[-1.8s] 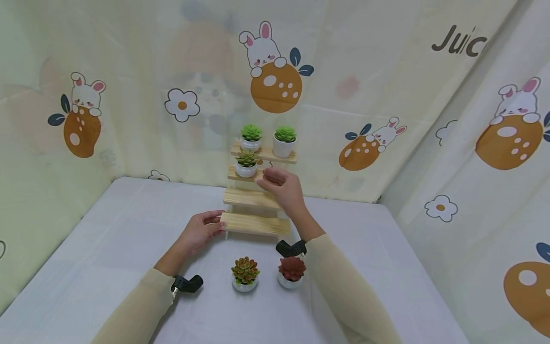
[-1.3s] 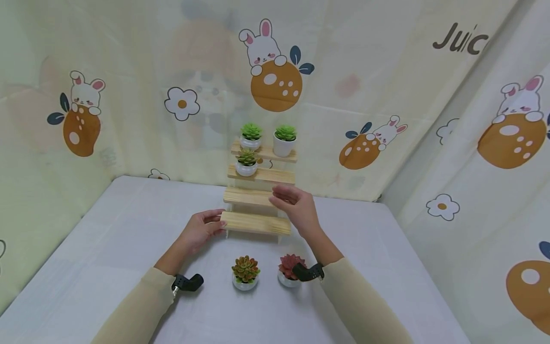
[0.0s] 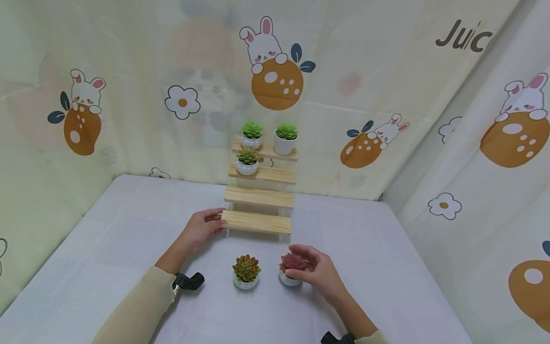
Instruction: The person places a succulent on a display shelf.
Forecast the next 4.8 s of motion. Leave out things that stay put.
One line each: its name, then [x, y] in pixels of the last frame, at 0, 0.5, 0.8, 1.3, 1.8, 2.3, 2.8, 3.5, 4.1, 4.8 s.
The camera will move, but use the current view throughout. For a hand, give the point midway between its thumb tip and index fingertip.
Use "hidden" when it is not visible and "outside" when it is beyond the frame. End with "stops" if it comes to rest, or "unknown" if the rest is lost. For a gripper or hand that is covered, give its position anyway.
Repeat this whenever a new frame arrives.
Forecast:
red succulent in round white pot: [292, 269] [292, 269] [292, 270] [292, 270] [291, 269] [291, 261] [290, 247] [288, 230] [287, 215] [285, 195]
right hand: [298, 256] [301, 262] [301, 266] [300, 268] [299, 267] [299, 258] [297, 248] [295, 229] [295, 214] [294, 195]

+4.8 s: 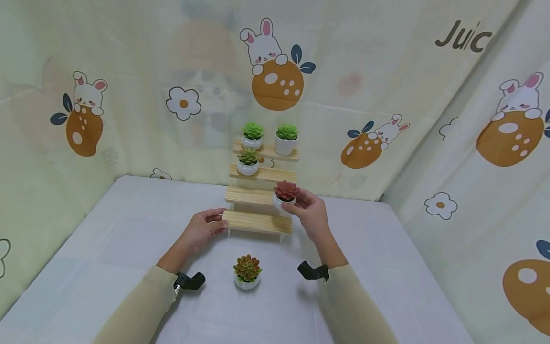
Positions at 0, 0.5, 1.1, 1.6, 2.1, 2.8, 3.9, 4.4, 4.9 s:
red succulent in round white pot: [285, 195] [284, 183] [283, 170] stops
right hand: [294, 195] [292, 184] [291, 172] [291, 168] [290, 168] [293, 167] [289, 217] [272, 251] [259, 270]

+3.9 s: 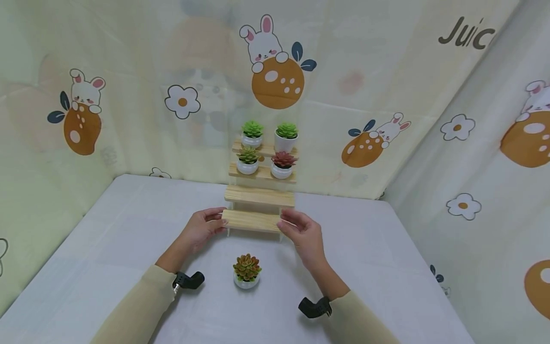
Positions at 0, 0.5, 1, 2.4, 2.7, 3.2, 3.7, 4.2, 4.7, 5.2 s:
orange-green succulent in round white pot: [247, 270] [247, 270] [247, 272] [244, 268] [244, 261] [242, 248] [244, 231] [242, 218] [243, 205] [246, 195]
right hand: [289, 216] [273, 250] [260, 269] [254, 265] [254, 260] [252, 247] [254, 231] [252, 217] [253, 206] [256, 195]

